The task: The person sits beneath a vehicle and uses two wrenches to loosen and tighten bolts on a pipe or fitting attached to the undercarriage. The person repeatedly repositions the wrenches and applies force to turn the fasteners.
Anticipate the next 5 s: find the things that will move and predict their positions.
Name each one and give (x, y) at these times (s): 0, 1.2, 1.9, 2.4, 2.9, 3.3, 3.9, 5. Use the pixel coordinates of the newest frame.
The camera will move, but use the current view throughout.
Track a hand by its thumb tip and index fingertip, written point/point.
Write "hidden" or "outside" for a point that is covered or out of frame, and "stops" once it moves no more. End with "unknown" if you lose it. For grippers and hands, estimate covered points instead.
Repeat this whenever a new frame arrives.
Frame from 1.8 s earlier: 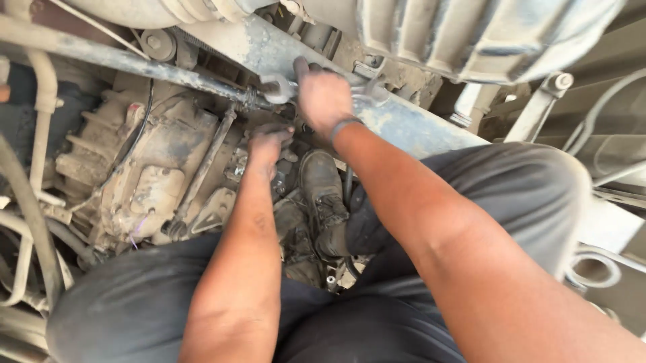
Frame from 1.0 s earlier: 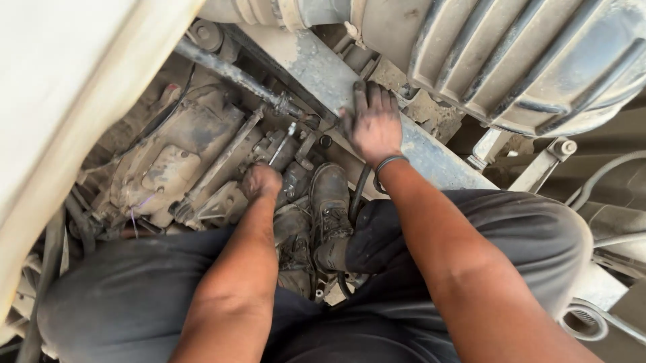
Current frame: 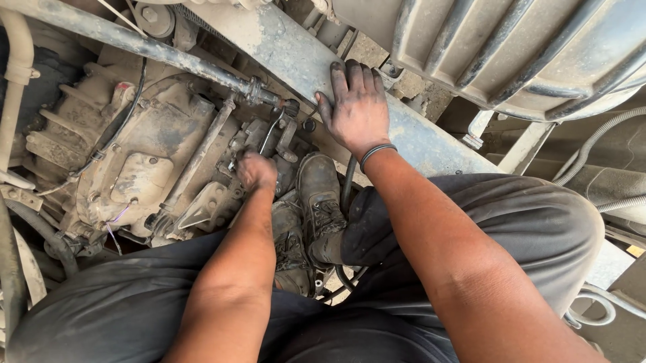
steel open-ended wrench: (263, 144) (266, 138) (264, 136) (262, 134) (264, 134) (266, 135) (273, 129) (290, 135)
left hand: (262, 163)/(269, 168) (263, 155)/(270, 160) (270, 160)/(256, 148) (266, 158)/(252, 141) (267, 156)/(252, 132) (268, 154)/(260, 143) (275, 143)/(268, 141) (283, 116)/(288, 122)

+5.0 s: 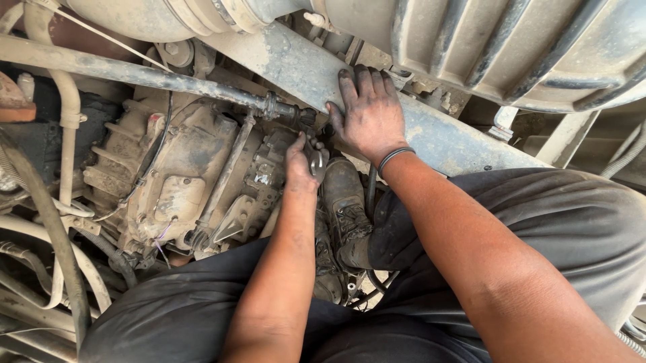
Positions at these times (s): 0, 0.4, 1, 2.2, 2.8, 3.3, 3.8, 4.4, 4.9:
steel open-ended wrench: (310, 147) (317, 128) (326, 149) (297, 147) (308, 145) (309, 131) (309, 125) (314, 132) (293, 151)
left hand: (302, 130)/(307, 135) (302, 116)/(312, 108) (323, 133)/(329, 135) (304, 151)/(295, 151) (307, 140)/(311, 140) (297, 121)/(306, 116) (281, 117)/(300, 106) (307, 123)/(312, 121) (292, 166)/(286, 166)

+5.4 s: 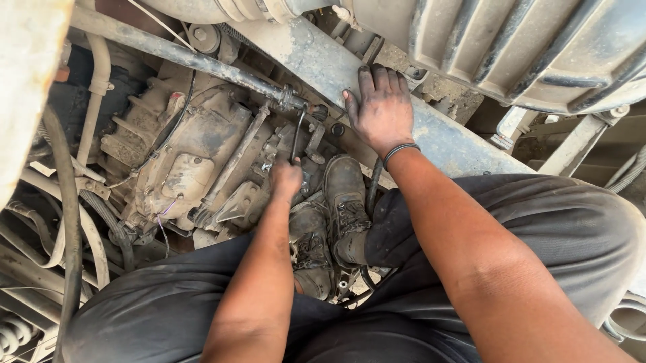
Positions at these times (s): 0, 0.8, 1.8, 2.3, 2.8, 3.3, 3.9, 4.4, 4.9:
steel open-ended wrench: (295, 147) (300, 147) (307, 137) (304, 133) (304, 130) (306, 133) (307, 124) (311, 111) (312, 113)
left hand: (297, 158)/(287, 156) (296, 171)/(292, 160) (312, 147)/(310, 145) (293, 129)/(306, 138) (302, 122)/(309, 121) (302, 120)/(306, 120) (305, 121)/(309, 127) (301, 111)/(312, 126) (300, 105)/(310, 113)
right hand: (346, 94)/(364, 68) (346, 90)/(365, 62) (346, 90)/(365, 65) (347, 84)/(367, 56) (347, 77)/(369, 47) (348, 77)/(367, 47) (312, 137)/(307, 140) (310, 112)/(308, 122) (313, 100)/(304, 112)

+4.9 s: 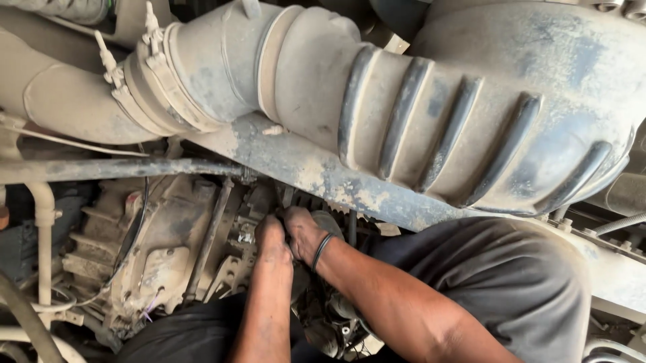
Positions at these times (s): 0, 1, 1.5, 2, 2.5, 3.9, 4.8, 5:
steel open-ended wrench: (283, 220) (283, 248) (288, 227) (285, 225) (289, 230) (281, 216) (281, 237) (289, 266)
left hand: (271, 215)/(283, 218) (284, 219)/(288, 223) (286, 229)/(283, 223) (283, 229)/(282, 222) (289, 224)/(285, 220) (280, 222)/(284, 229) (276, 245)/(276, 253) (267, 255)/(261, 262)
right hand: (279, 211)/(274, 223) (283, 254)/(287, 259) (286, 258)/(293, 257) (287, 260)/(291, 259) (291, 254)/(291, 257) (279, 231)/(267, 241) (278, 256)/(272, 263) (300, 296)/(299, 295)

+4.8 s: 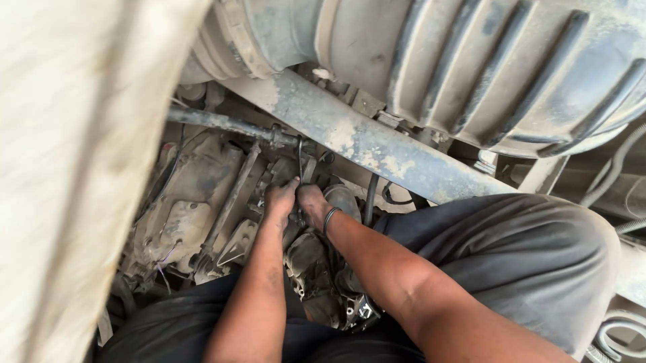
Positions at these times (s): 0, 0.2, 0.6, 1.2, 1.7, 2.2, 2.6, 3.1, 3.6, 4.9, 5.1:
steel open-ended wrench: (301, 173) (304, 204) hidden hidden hidden hidden hidden hidden hidden (291, 154) (290, 154)
left hand: (298, 179)/(295, 188) (286, 190)/(279, 196) (253, 182)/(244, 193) (254, 183)/(245, 193) (251, 184)/(243, 195) (244, 186)/(237, 197) (239, 187)/(232, 194) (241, 191)/(238, 198) (243, 188)/(238, 200) stops
right hand: (296, 192)/(289, 198) (312, 232)/(311, 232) (314, 186)/(317, 183) (258, 140)/(260, 134) (264, 142)/(264, 137) (225, 132)/(225, 128) (250, 139)/(247, 135) (290, 153)/(289, 150) (288, 164)/(296, 160) (301, 158)/(310, 166) (303, 156)/(311, 169)

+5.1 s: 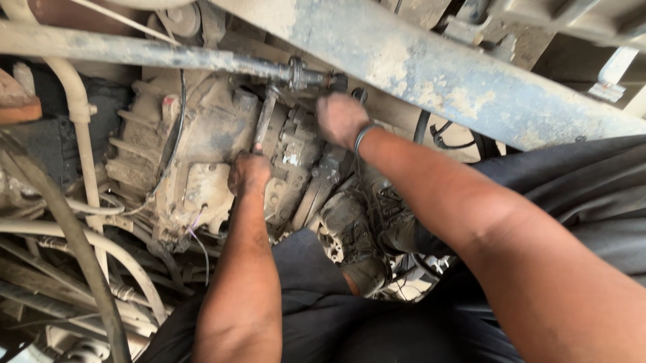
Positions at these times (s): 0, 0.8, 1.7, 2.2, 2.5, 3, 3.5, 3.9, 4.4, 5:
steel open-ended wrench: (307, 102) (305, 103) (307, 107) (308, 105) (306, 101) (304, 96) (292, 86) (230, 105) (234, 102) (238, 99)
left hand: (259, 151)/(257, 164) (263, 154)/(262, 163) (263, 154)/(260, 166) (263, 149)/(255, 159) (262, 147)/(257, 160) (262, 143)/(257, 158) (261, 143)/(255, 157) (263, 144)/(258, 158) (256, 105)/(244, 96) (220, 84)/(223, 88)
right hand: (322, 102)/(332, 118) (327, 106)/(331, 109) (323, 117)/(333, 90) (332, 118)/(338, 111) (327, 104)/(331, 108) (302, 88)/(294, 76) (278, 80)/(278, 79) (219, 116)/(202, 106) (236, 125)/(232, 107) (342, 106)/(340, 35)

